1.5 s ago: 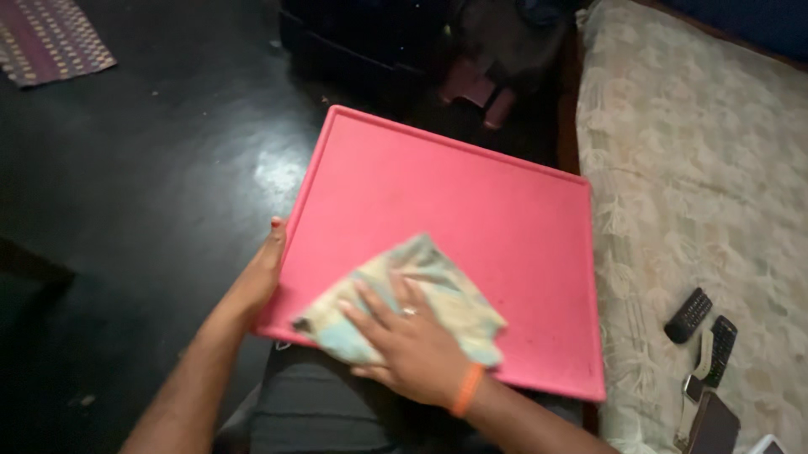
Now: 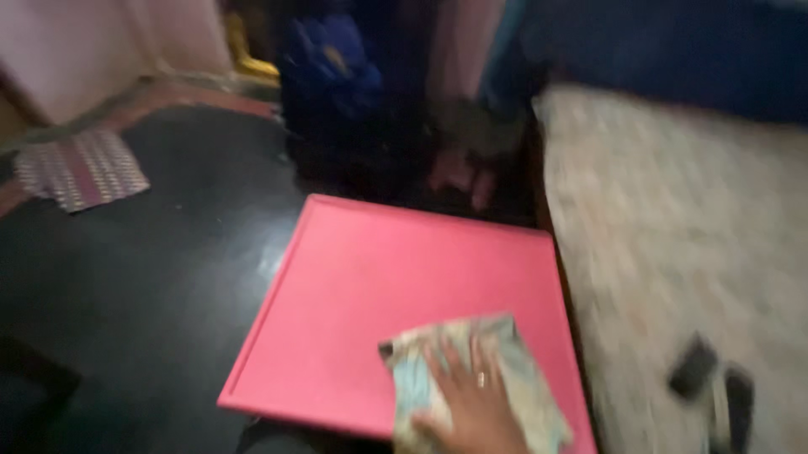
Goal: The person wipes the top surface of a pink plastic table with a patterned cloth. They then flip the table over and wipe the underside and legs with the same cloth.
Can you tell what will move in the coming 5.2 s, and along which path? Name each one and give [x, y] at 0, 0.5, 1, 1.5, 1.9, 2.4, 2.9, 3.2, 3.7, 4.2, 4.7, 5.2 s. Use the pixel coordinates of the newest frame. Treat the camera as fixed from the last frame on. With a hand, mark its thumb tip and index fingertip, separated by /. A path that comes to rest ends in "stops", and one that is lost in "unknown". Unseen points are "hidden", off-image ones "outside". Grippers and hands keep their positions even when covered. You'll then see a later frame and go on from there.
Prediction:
floral patterned cloth: [470, 385] [468, 390] [466, 363] [377, 346] [347, 328] [337, 242] [347, 235] [461, 248] [503, 263] [377, 281] [309, 330] [334, 256]
right hand: [418, 416]/[426, 347] [414, 419]/[426, 351] [432, 391]/[437, 333] [465, 362]/[475, 316] [456, 375]/[472, 317] [451, 383]/[463, 328] [450, 390]/[462, 335] [450, 390]/[462, 334] [455, 397]/[463, 338] [459, 389]/[466, 344] stops

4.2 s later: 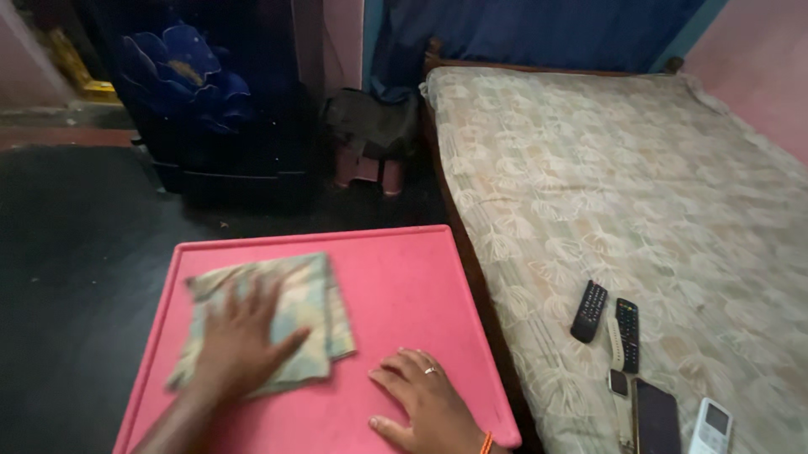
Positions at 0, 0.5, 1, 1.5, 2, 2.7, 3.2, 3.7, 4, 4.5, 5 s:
floral patterned cloth: [265, 324] [198, 400] [210, 306] [209, 315] [191, 423] [314, 291] [337, 348] [331, 363] [338, 355] [335, 352] [345, 343]
left hand: [306, 332]/[278, 273] [214, 437]/[190, 377] [228, 312]/[175, 269] [221, 323]/[175, 279] [203, 442]/[163, 373] [353, 303]/[314, 252] [376, 365]/[345, 304] [285, 397]/[271, 360] [308, 416]/[296, 372] [325, 378]/[310, 350] [385, 411]/[367, 341]
right hand: [373, 424]/[375, 370] [372, 424]/[373, 372] [368, 421]/[369, 369] [369, 423]/[371, 372] [378, 418]/[379, 367] [389, 384]/[392, 343] [382, 398]/[387, 349] [408, 365]/[404, 357] [426, 340]/[417, 327] [399, 309]/[400, 295] [385, 271]/[391, 265]

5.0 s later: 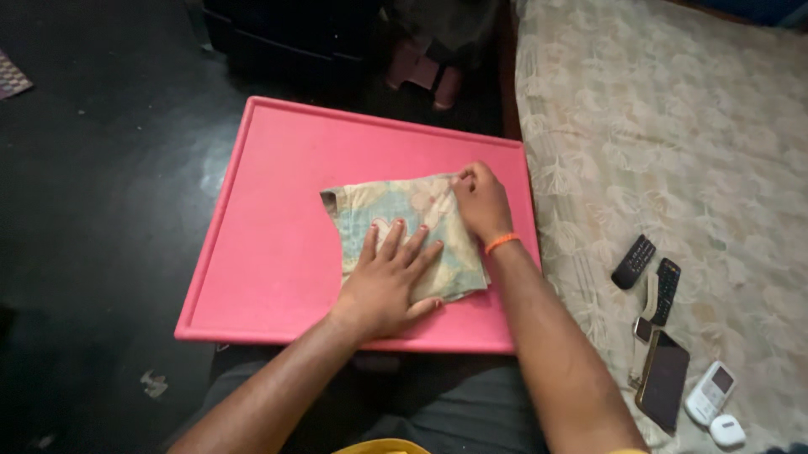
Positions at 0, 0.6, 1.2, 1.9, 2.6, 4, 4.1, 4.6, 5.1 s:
floral patterned cloth: [407, 240] [394, 257] [394, 291] [447, 245] [470, 219] [266, 272] [258, 273] [264, 275] [413, 285]
left hand: [439, 305]/[435, 241] [420, 255]/[395, 200] [406, 292]/[399, 232] [487, 272]/[473, 211] [505, 246]/[497, 192] [312, 304]/[297, 240] [302, 303]/[286, 243] [314, 307]/[300, 242] [454, 310]/[445, 243]
right hand: [455, 182]/[461, 179] [396, 240]/[412, 198] [387, 315]/[402, 256] [437, 277]/[455, 221] [463, 247]/[479, 201] [280, 325]/[281, 249] [272, 321]/[272, 249] [283, 329]/[283, 256] [407, 312]/[418, 252]

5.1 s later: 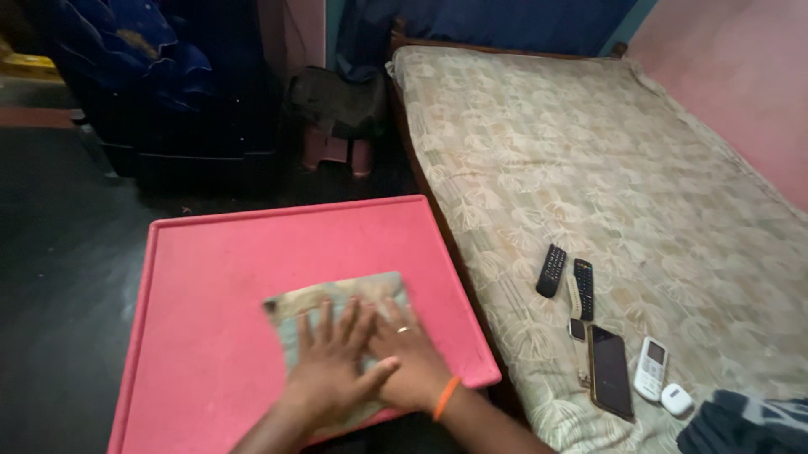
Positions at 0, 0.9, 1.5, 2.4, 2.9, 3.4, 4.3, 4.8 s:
floral patterned cloth: [350, 351] [382, 275] [373, 262] [404, 334] [284, 360] [178, 389] [316, 357] [316, 365]
left hand: [394, 364]/[368, 301] [421, 289]/[400, 241] [409, 275]/[391, 229] [446, 359]/[422, 299] [322, 383]/[302, 318] [240, 411]/[207, 343] [281, 325]/[261, 279] [262, 336]/[270, 317]
right hand: [352, 380]/[348, 316] [385, 304]/[385, 251] [377, 288]/[379, 238] [413, 370]/[410, 310] [289, 404]/[284, 331] [211, 424]/[195, 365] [341, 337]/[342, 281] [366, 321]/[357, 303]

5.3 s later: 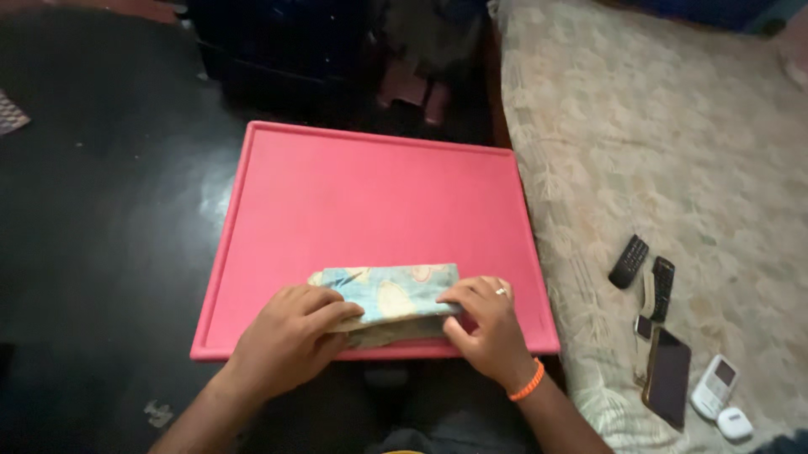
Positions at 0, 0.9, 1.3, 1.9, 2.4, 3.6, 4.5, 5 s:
floral patterned cloth: [388, 303] [383, 311] [385, 309] [382, 311] [354, 297] [347, 272] [343, 268] [293, 247]
left hand: [344, 335]/[354, 312] [379, 317]/[379, 260] [376, 314]/[371, 260] [347, 293]/[340, 269] [323, 280]/[298, 232] [342, 306]/[343, 244] [345, 300]/[336, 233] [291, 275]/[293, 214]
right hand: [448, 320]/[444, 301] [390, 326]/[401, 265] [393, 323]/[406, 264] [433, 299]/[431, 279] [401, 297]/[402, 265] [380, 315]/[377, 278] [342, 312]/[344, 235] [298, 281]/[305, 215]

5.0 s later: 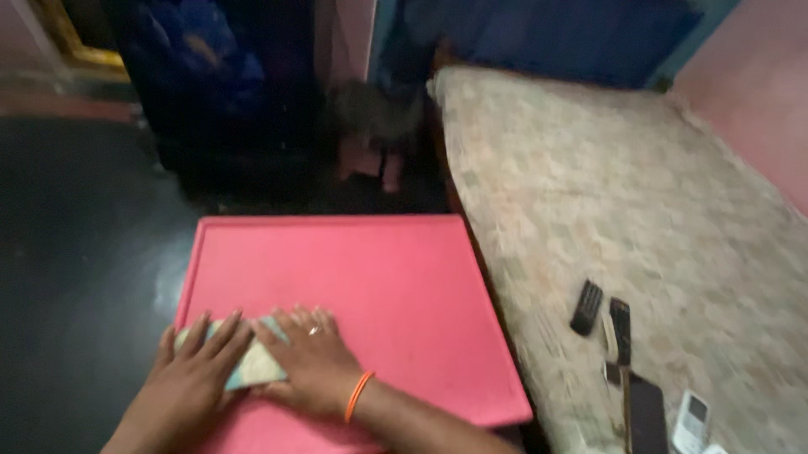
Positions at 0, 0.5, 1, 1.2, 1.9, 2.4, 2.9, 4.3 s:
floral patterned cloth: [249, 354] [244, 357] [277, 395] [308, 386] [375, 324] [344, 363] [272, 420] [303, 415]
left hand: [249, 386]/[248, 319] [241, 392]/[243, 323] [277, 432]/[275, 357] [308, 420]/[303, 349] [376, 353]/[375, 298] [344, 395]/[337, 329] outside/[261, 376] [317, 416]/[310, 356]
right hand: [255, 393]/[259, 319] [247, 393]/[256, 325] [288, 431]/[289, 359] [320, 421]/[319, 352] [385, 352]/[391, 303] [353, 397]/[351, 331] outside/[280, 381] [295, 438]/[283, 389]

